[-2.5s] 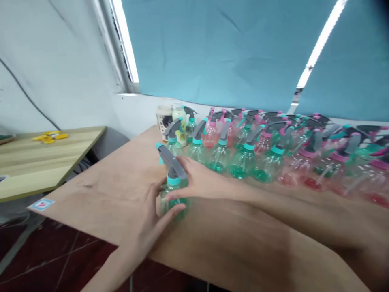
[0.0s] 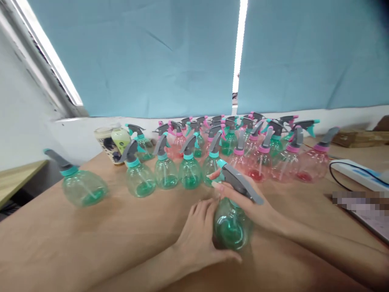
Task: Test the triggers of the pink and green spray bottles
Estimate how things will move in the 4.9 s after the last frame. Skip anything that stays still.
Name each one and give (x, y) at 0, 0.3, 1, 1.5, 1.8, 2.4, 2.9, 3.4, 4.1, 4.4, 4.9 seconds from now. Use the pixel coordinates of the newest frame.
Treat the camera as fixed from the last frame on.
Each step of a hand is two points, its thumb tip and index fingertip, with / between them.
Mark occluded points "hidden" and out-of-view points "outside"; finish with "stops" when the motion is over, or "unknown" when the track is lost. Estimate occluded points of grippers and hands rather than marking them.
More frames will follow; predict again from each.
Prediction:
green spray bottle with grey head: (232, 216) (222, 200) (224, 196) (225, 197) (226, 197) (229, 196) (231, 195) (230, 197) stops
left hand: (244, 265)/(222, 197) (222, 245)/(211, 198) (218, 238)/(210, 207) (218, 237)/(211, 208) stops
right hand: (215, 187)/(213, 181) (211, 178)/(210, 181) (209, 181)/(205, 179) (210, 182)/(207, 177) (210, 183)/(207, 178) (211, 179)/(216, 182) (212, 177)/(223, 183) (213, 181)/(209, 176) (213, 181)/(211, 178) (213, 180)/(210, 177) (213, 179)/(224, 186)

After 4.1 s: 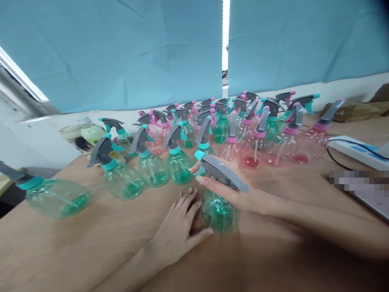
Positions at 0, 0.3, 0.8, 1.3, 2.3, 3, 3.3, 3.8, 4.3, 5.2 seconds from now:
right hand: (200, 182)/(198, 178) (200, 181)/(196, 177) (199, 180)/(214, 187) (201, 182)/(200, 175) (201, 182)/(198, 176) (201, 178)/(219, 184) (198, 181)/(207, 181) (201, 183)/(197, 174) stops

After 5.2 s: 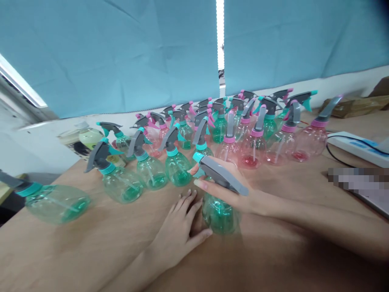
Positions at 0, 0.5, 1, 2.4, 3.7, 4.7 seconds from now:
green spray bottle with grey head: (220, 206) (219, 205) (223, 206) (216, 209) outside (84, 207)
green spray bottle with grey head: (120, 180) (120, 180) (120, 180) (120, 180) (120, 180) (119, 189)
right hand: (198, 186)/(194, 178) (198, 184)/(195, 178) (199, 182)/(213, 186) (188, 187)/(188, 179) outside/(56, 243) (103, 193)/(121, 164)

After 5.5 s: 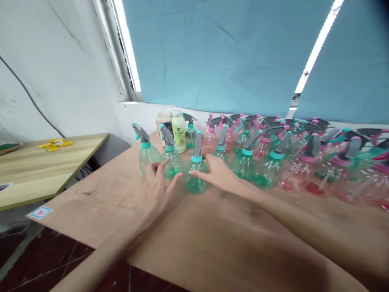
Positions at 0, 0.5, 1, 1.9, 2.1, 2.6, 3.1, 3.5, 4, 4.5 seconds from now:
green spray bottle with grey head: (196, 171) (251, 210) (308, 210) stops
left hand: (179, 175)/(170, 161) (269, 249)/(247, 193) (335, 260)/(291, 196) (297, 244)/(286, 194) (298, 248)/(285, 194) (294, 244)/(277, 200) (297, 242)/(282, 199) (299, 244)/(280, 202) (295, 240)/(280, 202) (297, 239)/(281, 201)
right hand: (192, 171)/(198, 161) (270, 225)/(253, 194) (311, 183)/(298, 174) (316, 180)/(303, 182) (316, 177)/(317, 189) (311, 182)/(297, 174) (311, 183)/(301, 175) (311, 182)/(301, 176) (309, 180)/(298, 173) (312, 178)/(305, 177)

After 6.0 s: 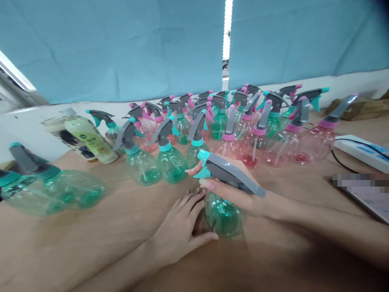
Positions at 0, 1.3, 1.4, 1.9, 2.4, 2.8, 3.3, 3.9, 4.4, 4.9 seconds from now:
right hand: (202, 185)/(196, 178) (204, 182)/(200, 181) (204, 182)/(205, 185) (202, 183)/(212, 187) (202, 186)/(200, 177) (202, 185)/(201, 178) (201, 186)/(195, 174) stops

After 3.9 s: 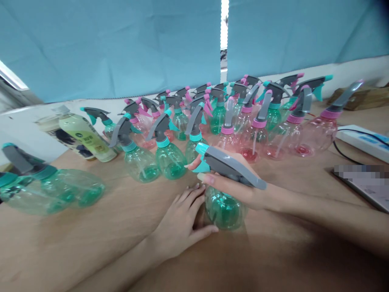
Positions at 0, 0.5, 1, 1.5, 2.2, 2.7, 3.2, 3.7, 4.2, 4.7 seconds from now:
right hand: (200, 181)/(192, 169) (199, 182)/(194, 171) (200, 181)/(195, 171) (200, 180)/(195, 171) (201, 180)/(197, 174) (201, 180)/(199, 175) (197, 184)/(194, 171) (199, 183)/(195, 173) (199, 182)/(196, 173) (201, 180)/(201, 176)

